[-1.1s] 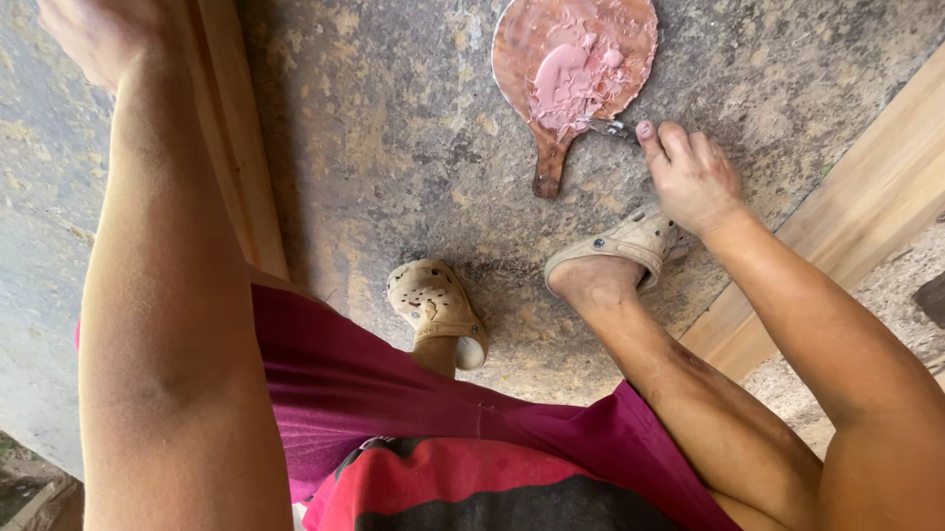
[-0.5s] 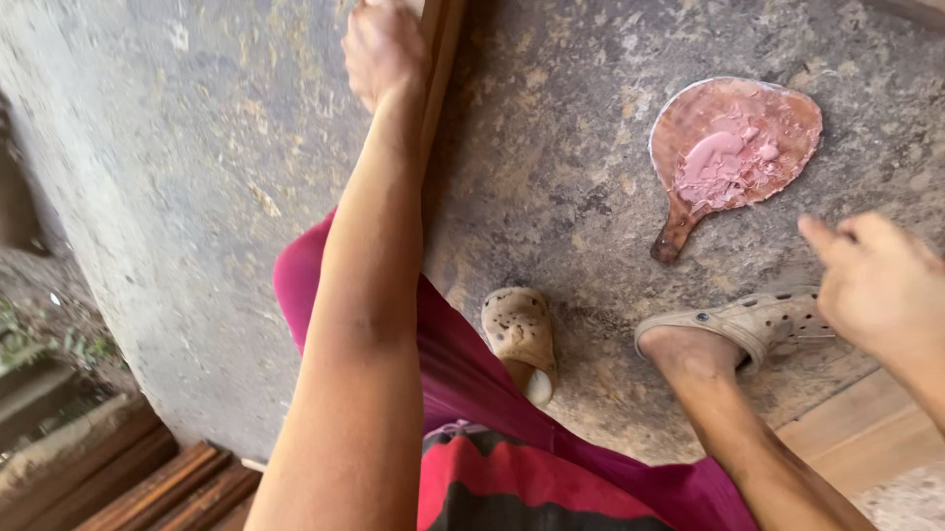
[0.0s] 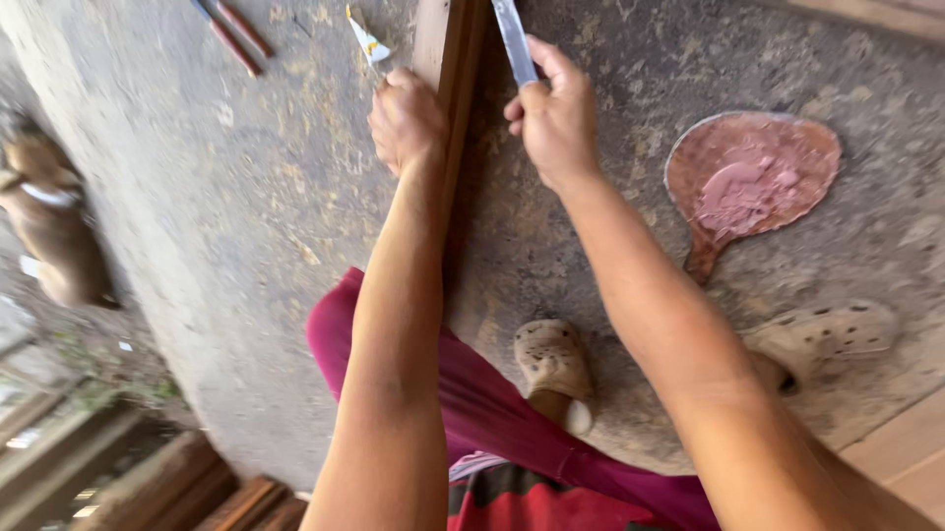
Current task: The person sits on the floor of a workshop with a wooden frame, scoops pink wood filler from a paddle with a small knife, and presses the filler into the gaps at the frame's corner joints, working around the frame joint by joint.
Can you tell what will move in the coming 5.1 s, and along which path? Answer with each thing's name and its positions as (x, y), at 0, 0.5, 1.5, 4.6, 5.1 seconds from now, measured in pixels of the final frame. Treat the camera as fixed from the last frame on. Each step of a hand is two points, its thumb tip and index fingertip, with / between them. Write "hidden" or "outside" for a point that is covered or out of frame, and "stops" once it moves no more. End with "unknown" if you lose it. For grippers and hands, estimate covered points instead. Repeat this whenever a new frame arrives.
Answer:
small putty knife with dark handle: (514, 41) (492, 48) (499, 48) hidden outside
left hand: (393, 74)/(405, 88) (390, 84)/(406, 95) (390, 86)/(409, 94) (406, 75)/(421, 78) (392, 36)/(405, 63)
right hand: (530, 85)/(525, 40) (502, 78)/(497, 24) (501, 82)/(489, 25) outside/(678, 0) outside

